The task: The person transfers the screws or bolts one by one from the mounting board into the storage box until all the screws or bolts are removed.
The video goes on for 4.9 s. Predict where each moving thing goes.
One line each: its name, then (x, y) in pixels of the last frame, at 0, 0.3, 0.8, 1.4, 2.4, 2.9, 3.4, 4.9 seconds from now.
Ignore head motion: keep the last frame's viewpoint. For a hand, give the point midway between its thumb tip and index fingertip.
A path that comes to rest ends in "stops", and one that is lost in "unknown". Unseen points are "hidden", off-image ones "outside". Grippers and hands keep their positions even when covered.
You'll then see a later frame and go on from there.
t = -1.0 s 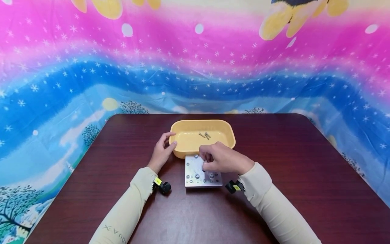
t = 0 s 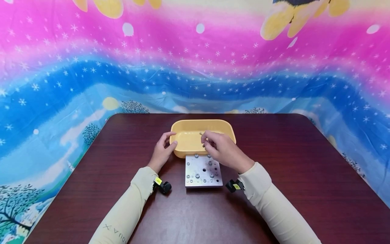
short thick silver bolt: (204, 144) (207, 140) (211, 138) (212, 140) (200, 144) hidden hidden hidden
right hand: (206, 144) (209, 139) (211, 139) (212, 141) (211, 138) (211, 139) (211, 139) (208, 179)

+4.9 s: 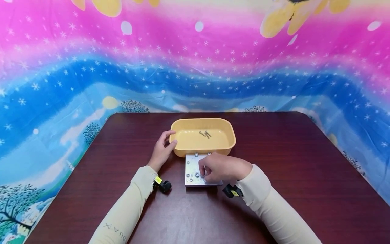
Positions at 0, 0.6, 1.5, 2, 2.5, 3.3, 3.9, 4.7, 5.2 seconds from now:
long silver bolt: (204, 179) (204, 179) (204, 179) (204, 179) (204, 180) (204, 179) (204, 179) (202, 176) (199, 162)
right hand: (207, 178) (207, 180) (207, 180) (207, 180) (208, 179) (207, 176) (207, 177) (206, 170) (204, 158)

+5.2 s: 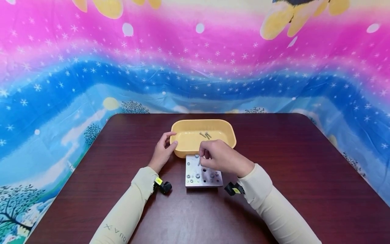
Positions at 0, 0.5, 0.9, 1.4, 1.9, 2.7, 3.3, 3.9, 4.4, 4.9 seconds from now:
long silver bolt: (199, 163) (202, 151) (205, 142) (206, 139) (209, 140) (208, 144) stops
right hand: (205, 159) (209, 149) (211, 141) (212, 137) (213, 138) (211, 140) (210, 139) (207, 138) (201, 157) (197, 174)

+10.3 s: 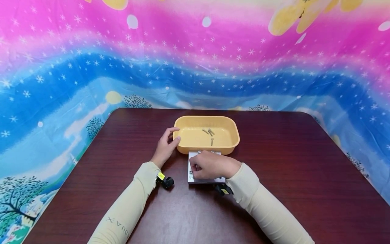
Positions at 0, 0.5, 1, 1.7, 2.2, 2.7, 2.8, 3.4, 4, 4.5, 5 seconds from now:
long silver bolt: (194, 175) (193, 175) (194, 175) (194, 172) (195, 159) (200, 150) (200, 148) (205, 139) (210, 137) stops
right hand: (197, 174) (197, 173) (197, 173) (198, 166) (200, 156) (205, 147) (205, 144) (209, 139) (213, 136) (215, 134) (213, 137)

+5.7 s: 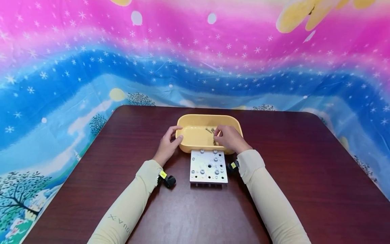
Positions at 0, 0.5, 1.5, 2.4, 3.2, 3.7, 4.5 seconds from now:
right hand: (216, 137) (215, 137) (215, 132) (205, 156) (200, 170) (198, 171) (195, 172)

